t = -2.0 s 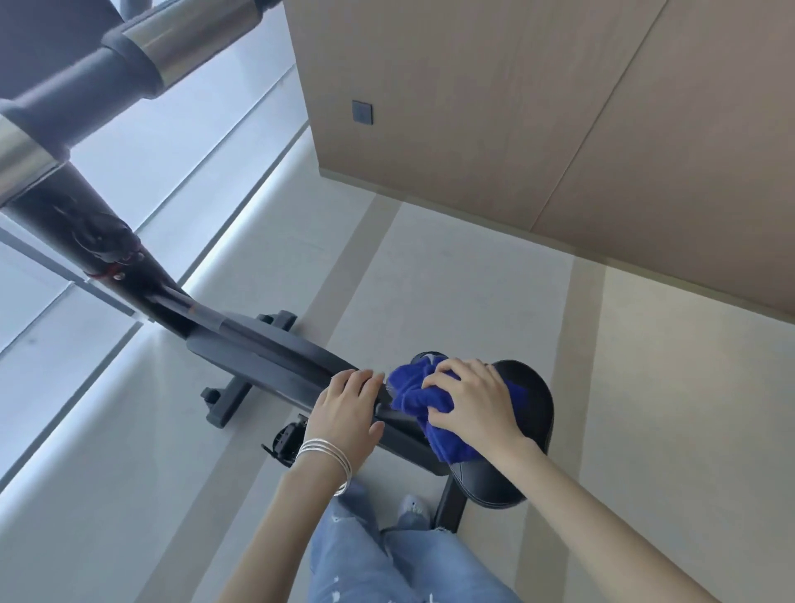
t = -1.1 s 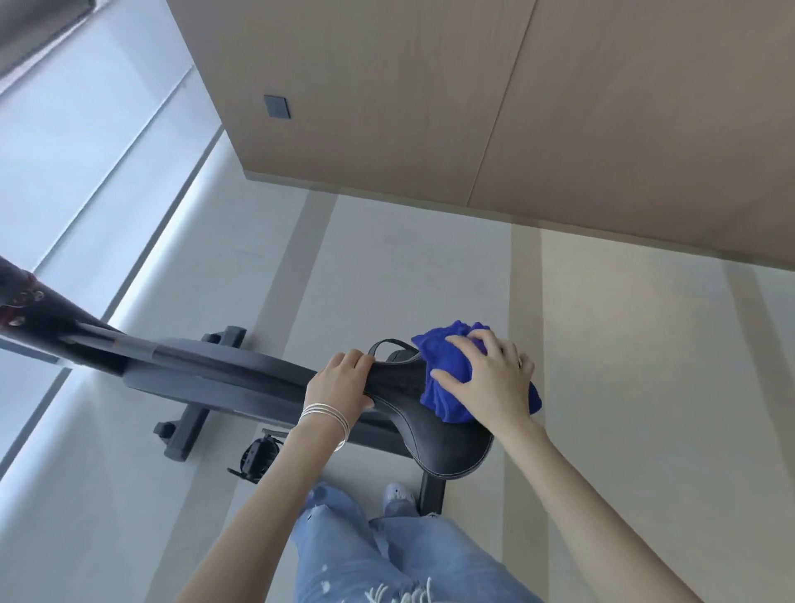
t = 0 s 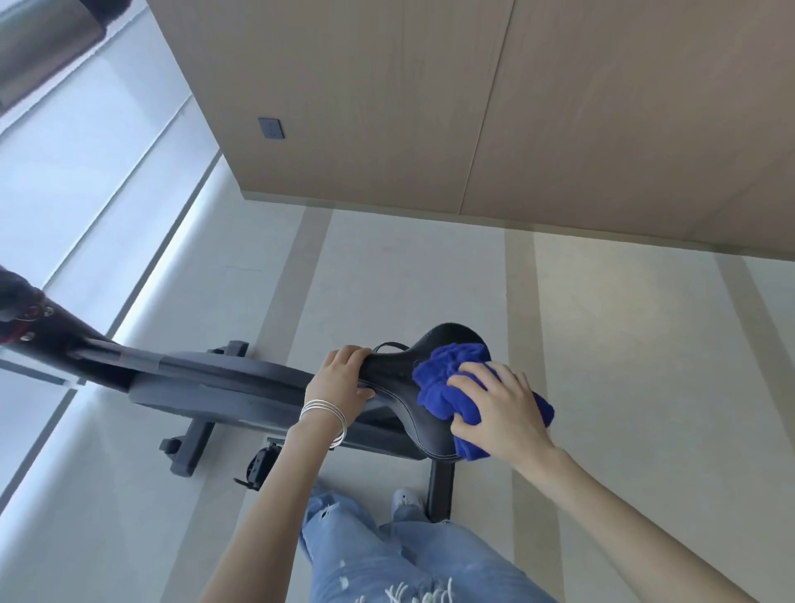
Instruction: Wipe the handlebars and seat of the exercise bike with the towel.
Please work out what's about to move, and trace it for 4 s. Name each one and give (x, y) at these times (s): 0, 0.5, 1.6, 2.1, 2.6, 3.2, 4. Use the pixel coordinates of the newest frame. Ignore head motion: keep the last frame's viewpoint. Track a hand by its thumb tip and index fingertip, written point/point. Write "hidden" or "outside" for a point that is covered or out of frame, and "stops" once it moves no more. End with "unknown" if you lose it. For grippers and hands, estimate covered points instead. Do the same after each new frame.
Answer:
blue towel: (467, 393) (423, 398) (461, 450) (455, 414) (436, 332) (480, 356) (445, 362)
left hand: (369, 385)/(369, 347) (345, 397)/(344, 347) (384, 396)/(372, 340) (385, 391)/(373, 343) (378, 386)/(371, 340) stops
right hand: (461, 422)/(456, 389) (424, 430)/(412, 403) (468, 484)/(451, 460) (449, 435)/(442, 401) (414, 326)/(418, 314) (475, 342)/(480, 322) (427, 367)/(427, 344)

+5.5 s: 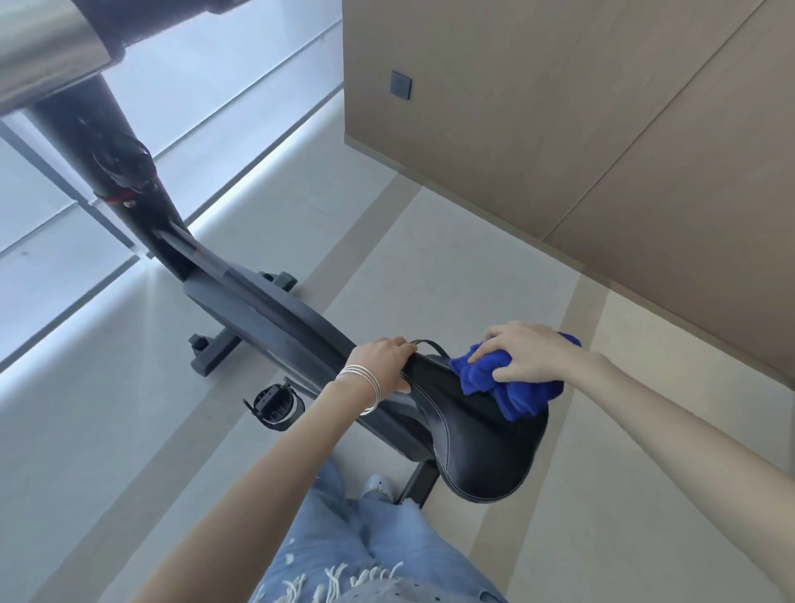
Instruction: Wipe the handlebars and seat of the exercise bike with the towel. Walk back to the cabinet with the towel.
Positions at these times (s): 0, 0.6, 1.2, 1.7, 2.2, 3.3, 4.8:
blue towel: (512, 379) (495, 371) (543, 391) (538, 469) (452, 533) (462, 525) outside
left hand: (407, 382)/(413, 344) (413, 384)/(399, 345) (409, 386)/(424, 350) (408, 387)/(422, 355) (384, 373)/(421, 352) (396, 396)/(428, 354) outside
right hand: (497, 368)/(469, 365) (478, 364)/(462, 368) (537, 377)/(517, 368) (542, 459)/(540, 429) (452, 541)/(461, 495) (448, 504)/(442, 477) outside

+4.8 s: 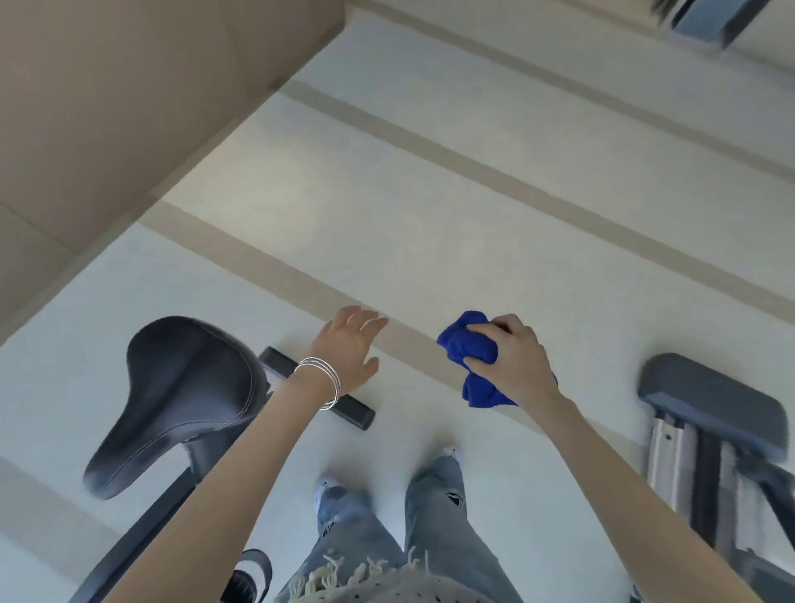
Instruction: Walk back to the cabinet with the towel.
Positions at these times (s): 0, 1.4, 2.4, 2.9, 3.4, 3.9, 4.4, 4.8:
blue towel: (475, 356) (729, 274) (785, 177) outside outside outside outside outside
left hand: (378, 351)/(385, 308) (622, 245)/(627, 218) (694, 167)/(699, 149) (738, 138)/(744, 121) (749, 71)/(759, 56) (754, 55)/(762, 41) outside outside
right hand: (469, 357)/(471, 329) (718, 269)/(736, 249) (774, 174)/(789, 157) outside outside outside outside outside

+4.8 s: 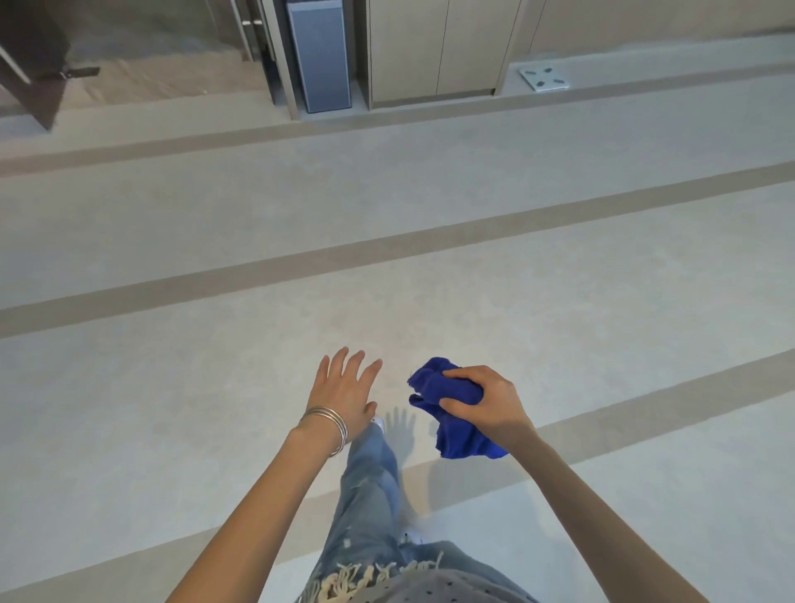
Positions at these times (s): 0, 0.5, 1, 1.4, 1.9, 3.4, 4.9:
blue towel: (455, 408) (424, 250) (435, 182) (453, 107) (441, 65) outside outside
left hand: (374, 393)/(376, 349) (361, 251)/(364, 223) (384, 190)/(387, 169) (410, 119)/(410, 101) (399, 74)/(400, 59) outside outside
right hand: (442, 401)/(442, 376) (418, 246)/(417, 230) (429, 179)/(430, 165) (447, 102)/(447, 95) (435, 62)/(436, 54) outside outside

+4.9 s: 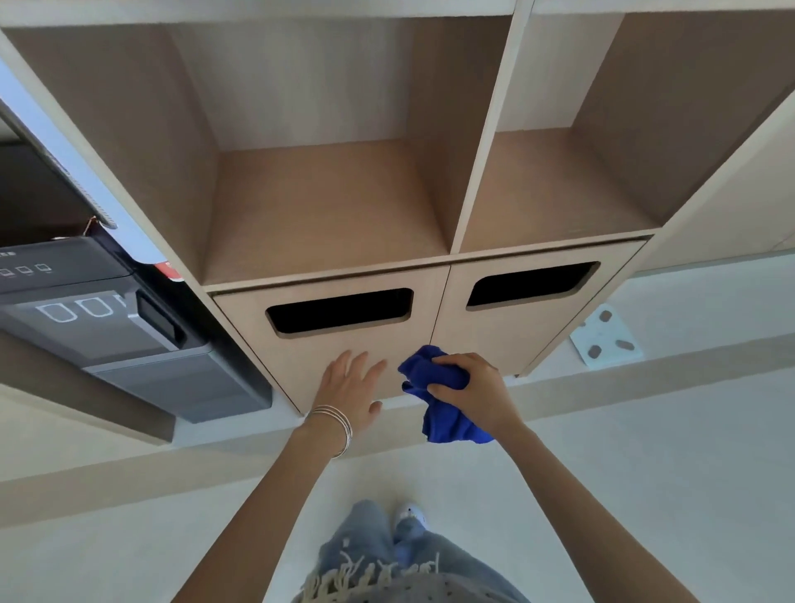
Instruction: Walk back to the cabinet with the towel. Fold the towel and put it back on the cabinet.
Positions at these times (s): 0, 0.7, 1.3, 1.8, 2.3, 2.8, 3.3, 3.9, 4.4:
blue towel: (443, 393) (393, 270) (361, 214) (367, 219) (374, 217) (369, 209) (346, 188) (351, 218) (349, 222)
left hand: (379, 394)/(383, 351) (349, 279)/(350, 248) (319, 248)/(319, 218) (350, 243)/(353, 221) (363, 246)/(369, 221) (352, 212)/(342, 194) (317, 174)/(317, 166) (325, 225)/(329, 207) (338, 268)/(346, 246)
right hand: (431, 386)/(432, 362) (380, 267)/(380, 247) (352, 209)/(355, 191) (407, 225)/(397, 220) (407, 244)/(400, 221) (377, 184)/(373, 182) (370, 156)/(374, 172) (383, 208)/(369, 202) (381, 265)/(377, 248)

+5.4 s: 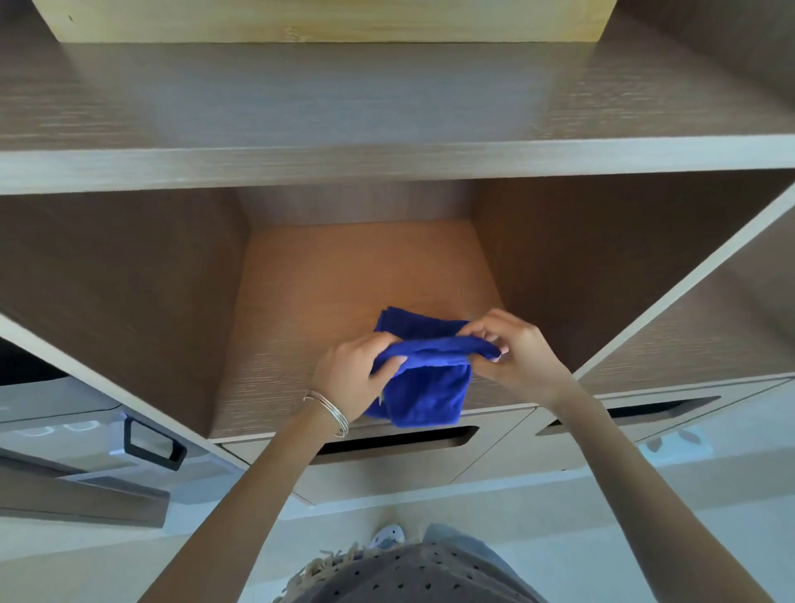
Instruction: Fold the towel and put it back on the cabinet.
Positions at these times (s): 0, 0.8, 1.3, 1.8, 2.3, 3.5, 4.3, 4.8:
blue towel: (427, 367) (413, 327) (419, 331) (395, 337) (391, 340) (388, 343) (366, 362) (368, 358)
left hand: (398, 352)/(396, 351) (369, 318)/(379, 302) (395, 299)/(405, 284) (368, 363)/(361, 334) (299, 396)/(312, 378) (364, 375)/(361, 333) (370, 377)/(377, 340) (359, 366)/(375, 336)
right hand: (472, 361)/(457, 344) (450, 344)/(436, 339) (424, 373)/(433, 376) (486, 350)/(463, 334) (419, 369)/(416, 361) (497, 410)/(495, 399) (464, 330)/(458, 327) (469, 351)/(476, 345)

